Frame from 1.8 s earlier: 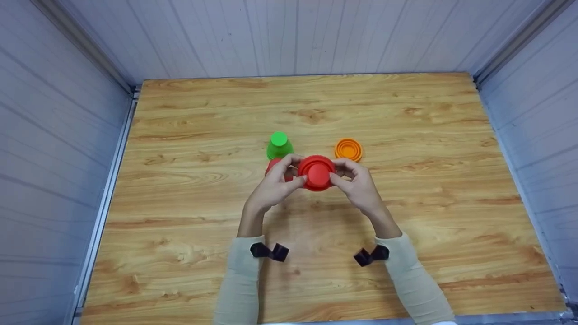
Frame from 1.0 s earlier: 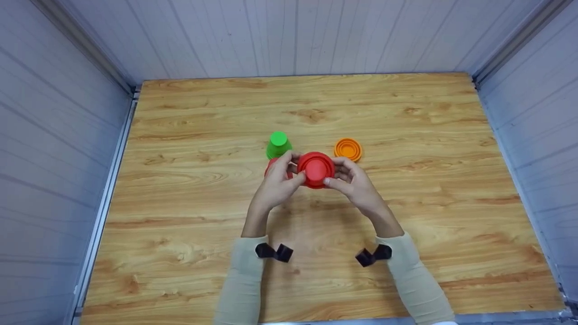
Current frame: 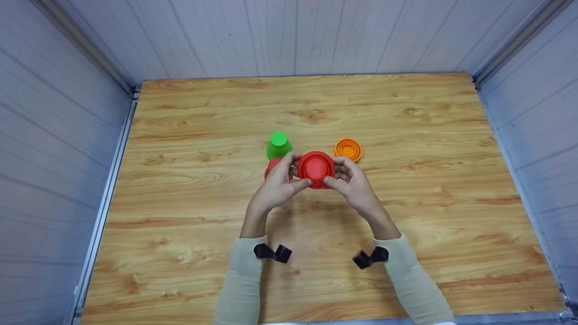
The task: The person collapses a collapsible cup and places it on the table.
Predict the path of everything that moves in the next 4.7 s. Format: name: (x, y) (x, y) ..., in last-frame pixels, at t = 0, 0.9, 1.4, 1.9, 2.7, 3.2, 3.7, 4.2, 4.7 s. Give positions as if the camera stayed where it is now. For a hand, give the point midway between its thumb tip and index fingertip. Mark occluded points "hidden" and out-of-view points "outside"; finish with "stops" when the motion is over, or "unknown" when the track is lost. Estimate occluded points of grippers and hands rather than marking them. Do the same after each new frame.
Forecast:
left hand: (306, 167) (304, 166) (305, 167) (309, 171) (303, 163) (302, 163) (300, 161) (300, 157) (312, 161)
right hand: (321, 169) (318, 168) (319, 168) (324, 169) (326, 166) (326, 166) (327, 164) (328, 162) (337, 163)

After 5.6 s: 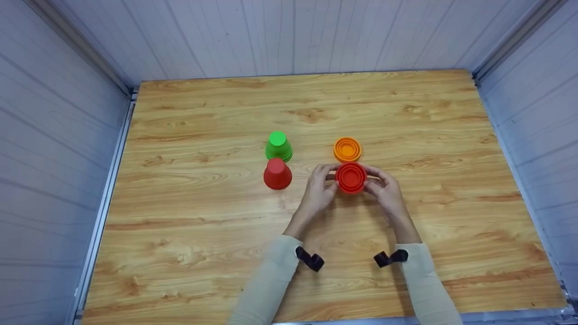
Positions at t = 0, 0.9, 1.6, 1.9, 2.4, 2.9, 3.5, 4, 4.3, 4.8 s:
red collapsible cup: (277, 174) (277, 174) (277, 174) (277, 174) (277, 174) (277, 174) (277, 174) (278, 174) (286, 174) (308, 181)
left hand: (336, 172) (339, 175) (339, 177) (340, 179) (328, 184) (290, 189) (271, 171) (272, 166) (280, 163) (302, 169)
right hand: (360, 172) (364, 172) (366, 173) (365, 173) (365, 171) (369, 170) (369, 169) (371, 170) (367, 168) (344, 168)

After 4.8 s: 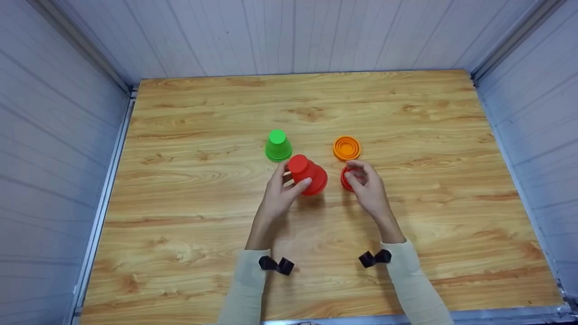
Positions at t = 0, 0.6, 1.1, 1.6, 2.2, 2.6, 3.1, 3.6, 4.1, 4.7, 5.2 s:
red collapsible cup: (308, 175) (317, 181) (318, 187) (318, 198) (319, 199) (320, 194) (314, 187) (320, 186) (321, 182) (319, 175) (321, 176)
left hand: (301, 167) (312, 174) (302, 169) (308, 182) (307, 184) (307, 184) (303, 174) (308, 173) (309, 176) (304, 170) (307, 170)
right hand: (344, 166) (328, 171) (327, 176) (325, 184) (324, 187) (327, 185) (324, 185) (328, 182) (328, 175) stops

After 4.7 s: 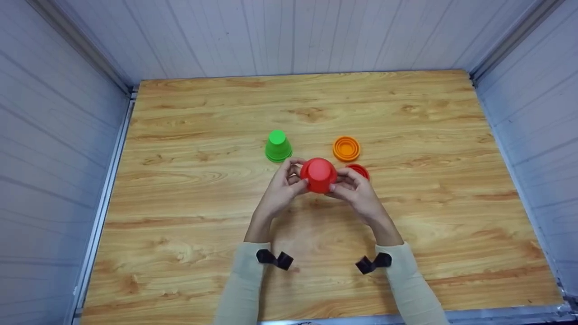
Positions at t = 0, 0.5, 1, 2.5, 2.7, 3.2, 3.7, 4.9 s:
red collapsible cup: (319, 175) (322, 176) (320, 177) (322, 175) (320, 176) (320, 184) (317, 192) (316, 192)
left hand: (305, 170) (307, 170) (306, 171) (306, 168) (306, 168) (311, 177) (309, 185) (305, 187)

